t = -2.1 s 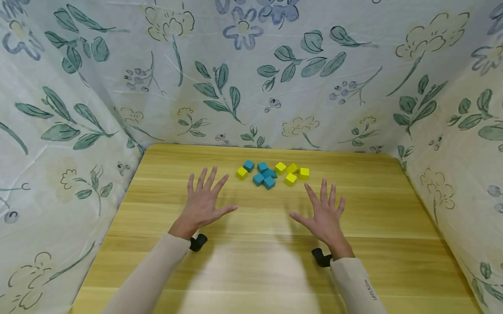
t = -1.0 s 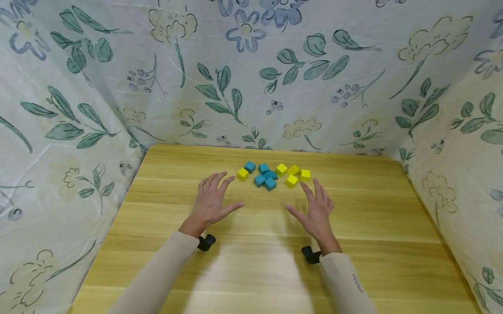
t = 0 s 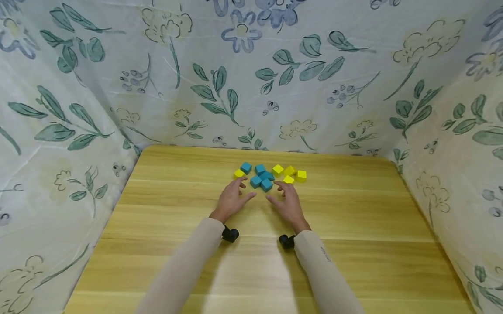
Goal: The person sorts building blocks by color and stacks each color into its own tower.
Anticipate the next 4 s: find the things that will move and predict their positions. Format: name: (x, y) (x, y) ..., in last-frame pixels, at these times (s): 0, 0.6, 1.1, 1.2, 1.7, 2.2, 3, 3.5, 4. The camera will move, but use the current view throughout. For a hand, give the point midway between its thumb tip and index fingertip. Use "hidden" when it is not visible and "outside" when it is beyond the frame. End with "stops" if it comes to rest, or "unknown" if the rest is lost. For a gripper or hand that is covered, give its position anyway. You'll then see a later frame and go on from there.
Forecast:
blue cube block: (255, 181) (255, 181) (256, 180) (255, 180) (255, 184) (251, 194) (229, 213) (225, 216) (224, 216)
left hand: (255, 186) (257, 182) (258, 182) (258, 182) (256, 185) (254, 196) (231, 215) (227, 217) (227, 219)
right hand: (274, 190) (265, 180) (260, 179) (260, 179) (259, 183) (256, 195) (234, 215) (229, 217) (230, 218)

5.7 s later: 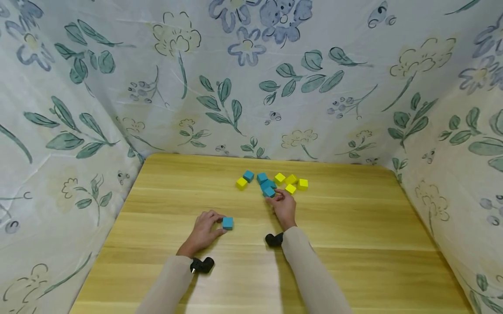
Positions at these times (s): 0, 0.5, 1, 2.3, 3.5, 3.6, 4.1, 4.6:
blue cube block: (269, 192) (269, 192) (264, 199) (237, 222) stops
right hand: (273, 194) (272, 195) (268, 201) (241, 225) stops

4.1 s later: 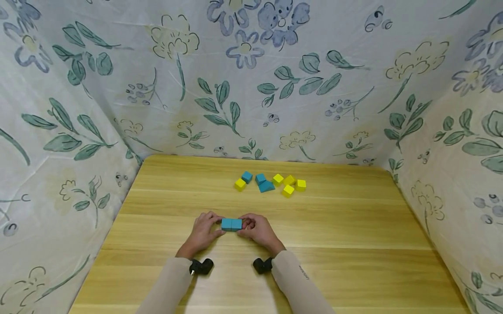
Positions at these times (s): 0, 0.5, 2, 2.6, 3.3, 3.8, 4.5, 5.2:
blue cube block: (261, 179) (261, 179) (261, 179) (258, 180) (257, 180) (257, 180) (251, 196) (233, 214)
right hand: (242, 227) (243, 226) (266, 178) (264, 181) (263, 181) (262, 182) (256, 197) (237, 215)

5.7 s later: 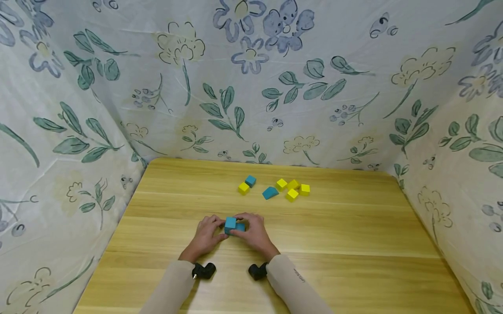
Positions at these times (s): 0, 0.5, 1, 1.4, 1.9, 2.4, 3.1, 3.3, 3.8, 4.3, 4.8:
right hand: (234, 225) (235, 227) (236, 228) (236, 227) (235, 228) (257, 209) (259, 185) (259, 184) stops

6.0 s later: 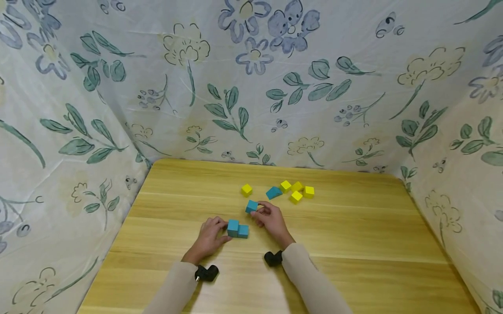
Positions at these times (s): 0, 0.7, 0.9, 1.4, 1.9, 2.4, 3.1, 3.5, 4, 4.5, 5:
blue cube block: (251, 207) (246, 224) (246, 224) (243, 226) stops
right hand: (257, 208) (252, 225) (251, 226) (249, 229) (249, 229) (249, 229) (267, 219) (281, 203) (282, 194) (278, 192) (278, 195)

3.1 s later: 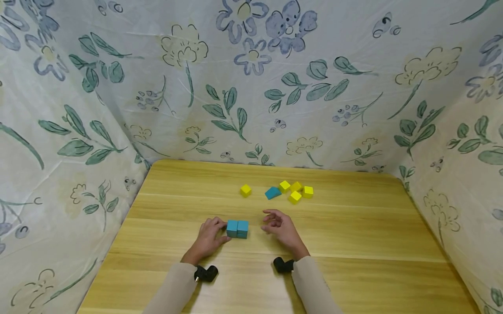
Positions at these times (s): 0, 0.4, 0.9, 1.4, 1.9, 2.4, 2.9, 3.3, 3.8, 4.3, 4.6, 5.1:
blue triangular block: (273, 193) (273, 193) (273, 193) (272, 193) (271, 195) (271, 197) (270, 199) (269, 200) (267, 205) (259, 212) (252, 215) (242, 222)
right hand: (267, 219) (280, 203) (281, 194) (277, 192) (277, 195) (276, 198) (276, 201) (276, 202) (273, 207) (266, 213) (259, 217) (248, 222)

